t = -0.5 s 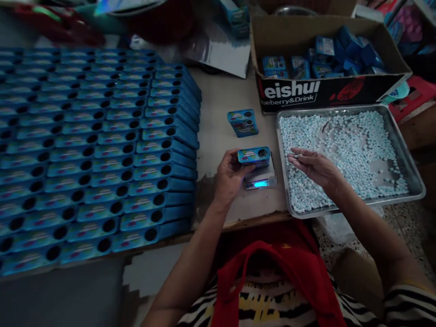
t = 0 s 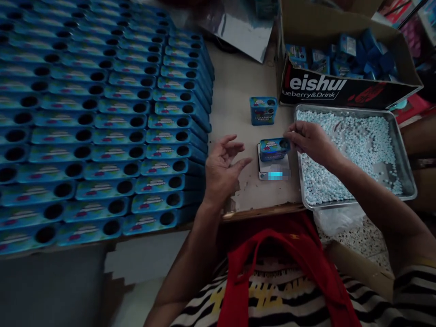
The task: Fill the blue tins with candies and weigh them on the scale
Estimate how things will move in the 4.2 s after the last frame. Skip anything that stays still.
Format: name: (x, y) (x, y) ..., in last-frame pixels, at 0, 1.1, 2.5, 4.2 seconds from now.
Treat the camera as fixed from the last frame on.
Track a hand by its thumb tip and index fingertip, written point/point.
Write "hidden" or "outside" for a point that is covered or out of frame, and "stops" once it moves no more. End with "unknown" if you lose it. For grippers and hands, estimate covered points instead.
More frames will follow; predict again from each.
blue candy tin: (274, 149) (274, 149) (126, 87) hidden
blue candy tin: (263, 110) (263, 110) (274, 138) (279, 157)
left hand: (252, 160)/(235, 138) (268, 154)/(256, 136) (145, 101)/(109, 49) (218, 154)/(213, 126)
right hand: (281, 135)/(286, 139) (284, 123)/(292, 133) (279, 136)/(270, 136) (313, 162)/(312, 158)

